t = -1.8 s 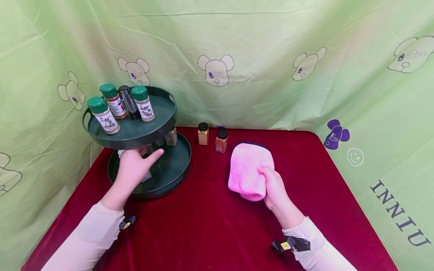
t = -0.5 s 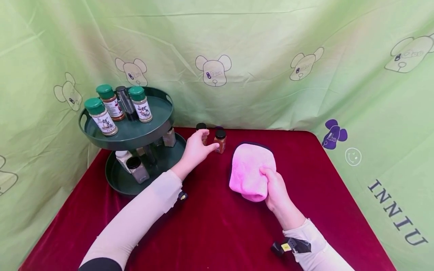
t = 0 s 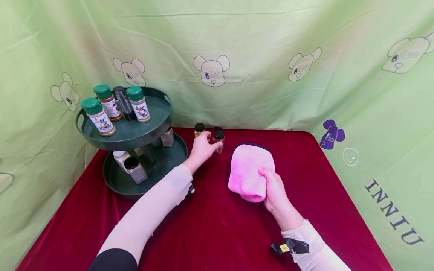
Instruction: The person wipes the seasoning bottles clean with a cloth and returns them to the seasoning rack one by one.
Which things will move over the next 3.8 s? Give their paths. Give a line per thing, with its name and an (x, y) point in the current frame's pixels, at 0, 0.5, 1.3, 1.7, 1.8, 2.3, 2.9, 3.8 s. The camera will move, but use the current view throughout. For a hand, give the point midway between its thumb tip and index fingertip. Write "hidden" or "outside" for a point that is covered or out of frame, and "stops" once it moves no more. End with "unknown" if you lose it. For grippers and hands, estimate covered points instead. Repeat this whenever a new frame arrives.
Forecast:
pink cleaning cloth: (251, 172) (250, 172) (251, 172) (252, 172) (253, 172) (252, 172) (248, 173) (239, 166)
red spice jar with black lid: (218, 142) (218, 141) (218, 141) (217, 140) (217, 140) (212, 149) (212, 173) (214, 178)
left hand: (220, 138) (223, 142) (226, 142) (224, 141) (223, 142) (218, 150) (218, 174) (221, 181)
right hand: (263, 170) (263, 171) (263, 171) (265, 170) (265, 170) (264, 170) (260, 170) (247, 164)

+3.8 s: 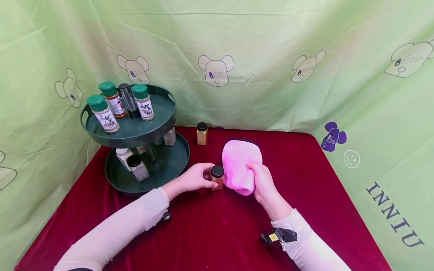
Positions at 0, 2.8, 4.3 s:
pink cleaning cloth: (241, 166) (218, 179) (235, 165)
right hand: (250, 164) (231, 179) (245, 163)

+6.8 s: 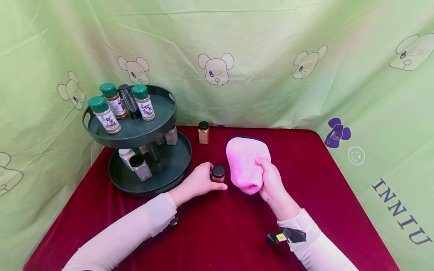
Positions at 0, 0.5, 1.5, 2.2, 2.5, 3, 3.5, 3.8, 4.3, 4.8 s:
pink cleaning cloth: (247, 164) (247, 164) (240, 162) (235, 172) (236, 169) (236, 164) (233, 171) (239, 164) (243, 163) (245, 163)
right hand: (259, 160) (260, 160) (251, 160) (243, 169) (244, 169) (246, 163) (242, 169) (250, 161) (256, 159) (257, 160)

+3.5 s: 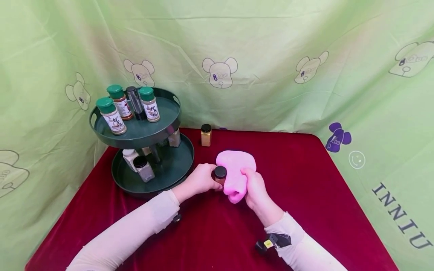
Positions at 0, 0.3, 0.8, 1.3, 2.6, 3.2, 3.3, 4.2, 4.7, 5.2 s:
pink cleaning cloth: (236, 173) (241, 166) (246, 165) (248, 164) (243, 164) (236, 172) (238, 166) (236, 171) (238, 169) (248, 165)
right hand: (245, 171) (253, 163) (259, 162) (260, 162) (253, 162) (244, 169) (247, 165) (244, 171) (248, 168) (259, 163)

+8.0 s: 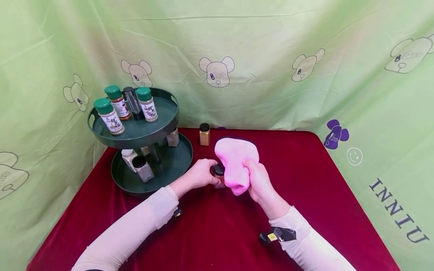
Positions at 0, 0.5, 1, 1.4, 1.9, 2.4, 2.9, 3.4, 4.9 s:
red spice jar with black lid: (219, 176) (220, 176) (219, 176) (216, 173) (217, 159) (221, 159) (217, 156) (220, 157) (216, 154)
left hand: (225, 178) (226, 179) (226, 179) (225, 176) (223, 160) (227, 161) (224, 157) (227, 157) (222, 153)

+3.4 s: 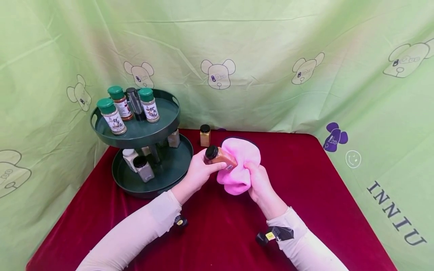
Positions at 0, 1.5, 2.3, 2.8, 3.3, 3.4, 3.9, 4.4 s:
pink cleaning cloth: (239, 166) (238, 167) (247, 165) (249, 165) stops
red spice jar with black lid: (220, 158) (217, 154) (200, 157) (179, 157) (167, 162) (166, 164) (164, 168) (163, 168)
left hand: (227, 158) (223, 154) (206, 157) (184, 155) (171, 160) (171, 163) (169, 168) (169, 169)
right hand: (247, 164) (248, 164) (258, 163) (260, 163) stops

